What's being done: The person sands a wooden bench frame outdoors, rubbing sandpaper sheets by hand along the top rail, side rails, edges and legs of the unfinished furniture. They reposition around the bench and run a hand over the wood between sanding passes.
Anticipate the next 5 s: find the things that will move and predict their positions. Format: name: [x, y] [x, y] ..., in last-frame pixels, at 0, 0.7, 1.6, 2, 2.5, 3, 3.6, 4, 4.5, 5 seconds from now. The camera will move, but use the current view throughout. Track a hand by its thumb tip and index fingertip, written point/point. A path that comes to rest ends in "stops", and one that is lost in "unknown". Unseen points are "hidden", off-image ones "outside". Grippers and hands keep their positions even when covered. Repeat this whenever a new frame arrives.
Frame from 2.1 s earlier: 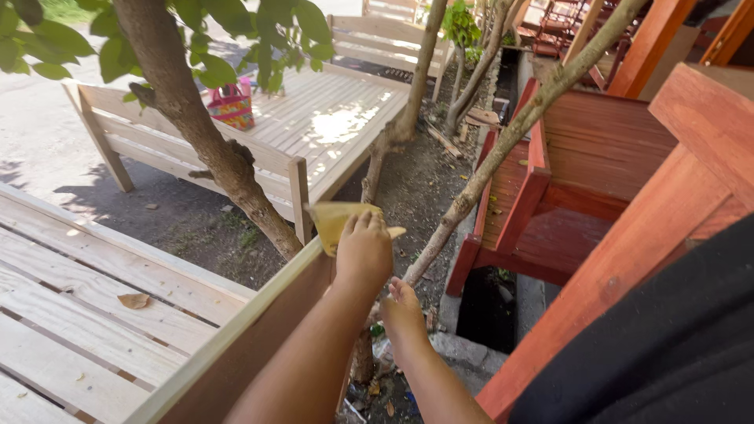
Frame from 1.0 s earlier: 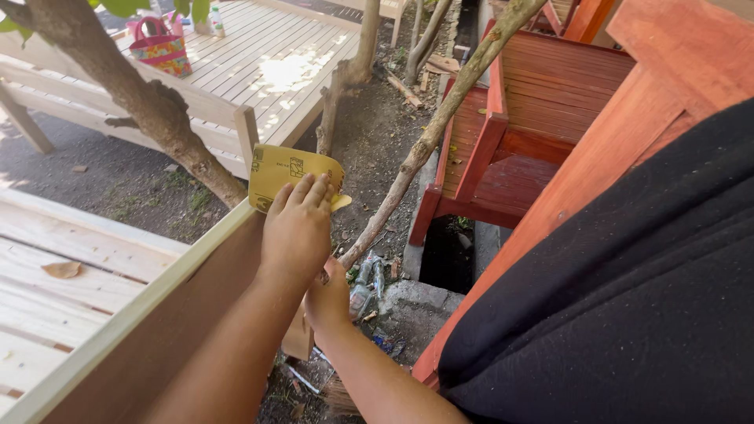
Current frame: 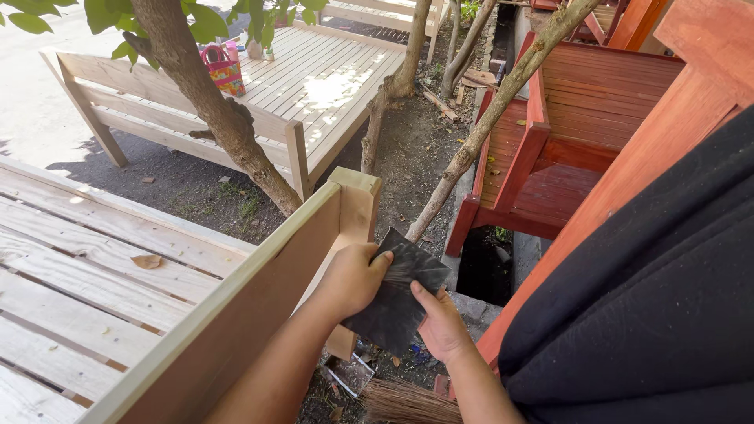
sandpaper sheet, black with yellow backing: [396, 292] [373, 171] [361, 178] [370, 173] [383, 182] [374, 176] [330, 166] [332, 180] stops
left hand: [394, 254]/[382, 266] [303, 248]/[297, 226] [294, 255]/[284, 237] [300, 251]/[292, 245] [303, 250]/[293, 246] [302, 249]/[292, 245] [302, 251]/[293, 243] [305, 250]/[296, 243] [311, 244]/[301, 242] [306, 247]/[295, 241]
right hand: [415, 283]/[410, 270] [356, 158]/[376, 143] [354, 177]/[349, 167] [364, 175]/[362, 180] [371, 175]/[370, 178] [366, 177]/[369, 179] [332, 170]/[334, 178] [330, 183]/[346, 185] [326, 188]/[340, 191] [330, 185]/[340, 188]

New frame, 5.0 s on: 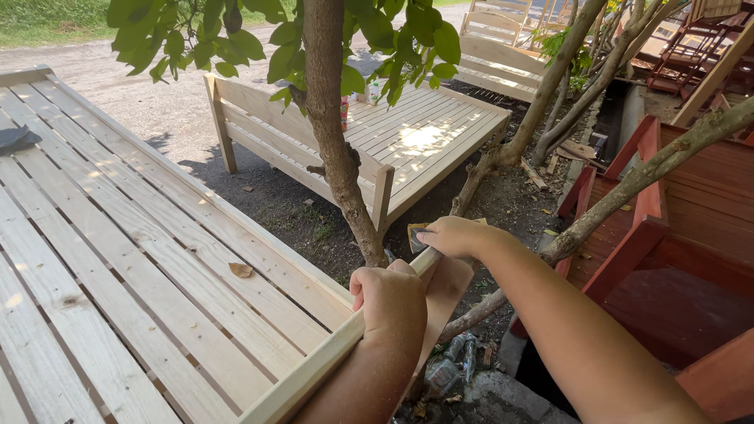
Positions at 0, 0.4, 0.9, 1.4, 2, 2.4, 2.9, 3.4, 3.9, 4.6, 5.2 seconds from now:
sandpaper sheet, black with yellow backing: [424, 237] [434, 227] [445, 234] [443, 232] [435, 224] [438, 224] [448, 229] [449, 230] [450, 236] [439, 230] [464, 245]
right hand: [421, 241]/[428, 244] [428, 237]/[429, 235] [429, 244]/[424, 233] [433, 237]/[433, 226] [441, 241]/[437, 233] [439, 232]/[443, 240] [460, 233]/[453, 247] [464, 238]/[460, 247] [458, 249]/[455, 253] [444, 238]/[451, 249] [469, 253]/[459, 260]

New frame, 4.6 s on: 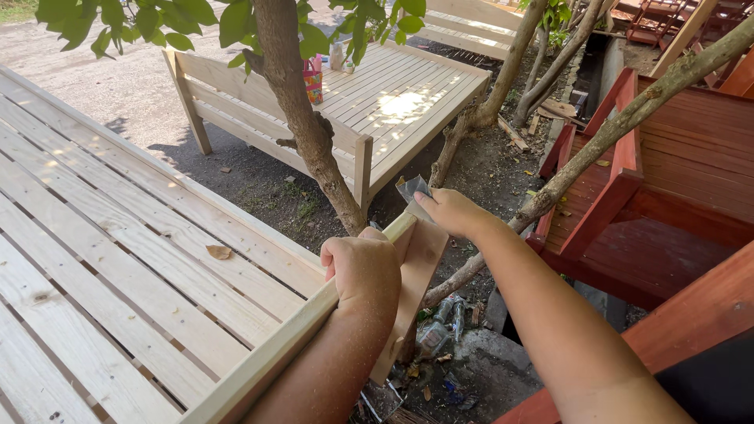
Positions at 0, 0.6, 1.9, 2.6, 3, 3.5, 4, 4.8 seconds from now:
sandpaper sheet, black with yellow backing: [416, 192] [441, 205] [439, 210] [415, 200] [435, 202] [457, 218] [456, 218] [415, 199]
right hand: [421, 199]/[430, 210] [446, 212]/[438, 220] [435, 221]/[436, 202] [416, 202]/[415, 196] [446, 199]/[431, 208] [465, 228]/[442, 226] [468, 236]/[446, 229] [426, 212]/[421, 205]

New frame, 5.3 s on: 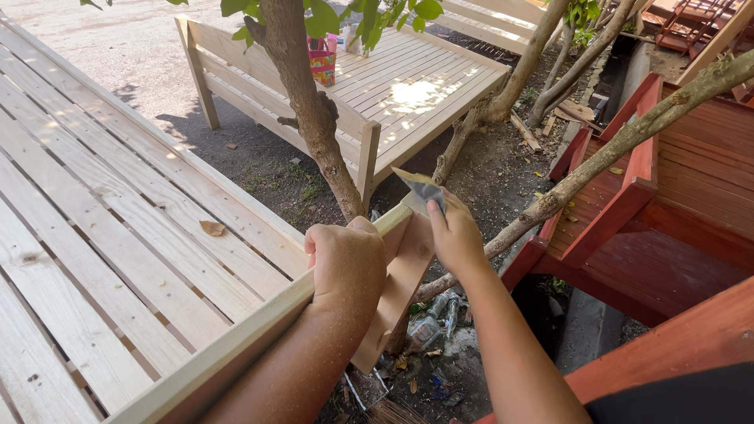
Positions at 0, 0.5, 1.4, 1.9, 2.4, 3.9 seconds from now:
sandpaper sheet, black with yellow backing: [424, 191] [456, 203] [456, 200] [440, 209] [428, 194] [464, 211]
left hand: [353, 257]/[343, 247] [352, 254]/[343, 245] [350, 255]/[345, 244] [355, 254]/[346, 246] [351, 253]/[344, 249] [353, 328]/[355, 310]
right hand: [433, 203]/[429, 195] [451, 213]/[437, 206] [455, 222]/[457, 207] [431, 218]/[426, 199] [431, 207]/[426, 194] [463, 235]/[442, 241]

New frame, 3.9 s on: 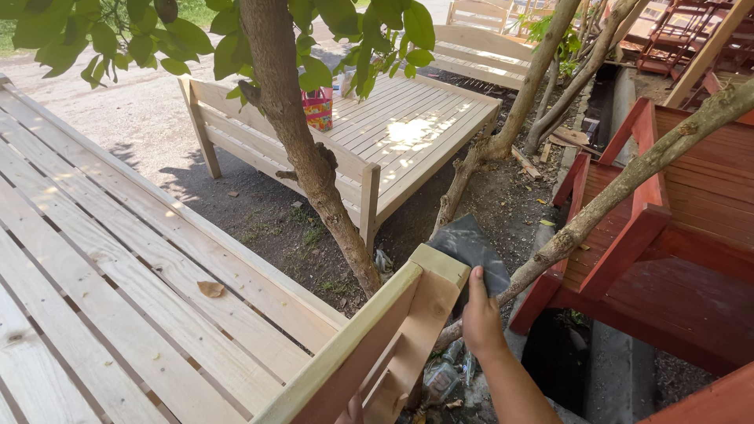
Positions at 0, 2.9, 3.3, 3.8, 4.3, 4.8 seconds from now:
sandpaper sheet, black with yellow backing: [474, 253] hidden [418, 413] [392, 400] [394, 408] [397, 388]
left hand: [365, 391]/[366, 370] [360, 345]/[337, 345] [367, 351]/[333, 348] [364, 344]/[329, 338] [364, 340]/[327, 330] [366, 340]/[328, 323]

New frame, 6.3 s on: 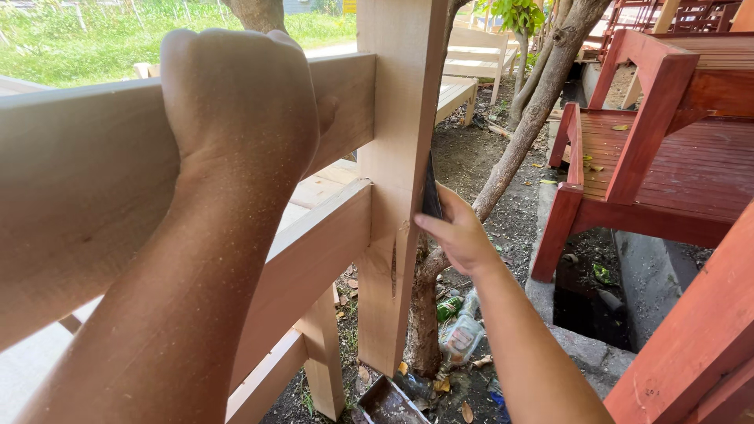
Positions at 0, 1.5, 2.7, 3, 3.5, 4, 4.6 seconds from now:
sandpaper sheet, black with yellow backing: [431, 198] [429, 180] [431, 177] [433, 173] [436, 165] [440, 126] [475, 90]
left hand: [316, 100]/[243, 55] [324, 88]/[263, 72] [335, 106]/[275, 90] [328, 96]/[281, 79] [316, 93]/[282, 87] [331, 100]/[278, 88] [333, 104]/[274, 84]
right hand: [396, 194]/[395, 156] [443, 155]/[424, 154] [431, 176]/[426, 171] [432, 161]/[417, 161] [436, 166]/[419, 172] [432, 123]/[424, 132] [480, 70]/[462, 83]

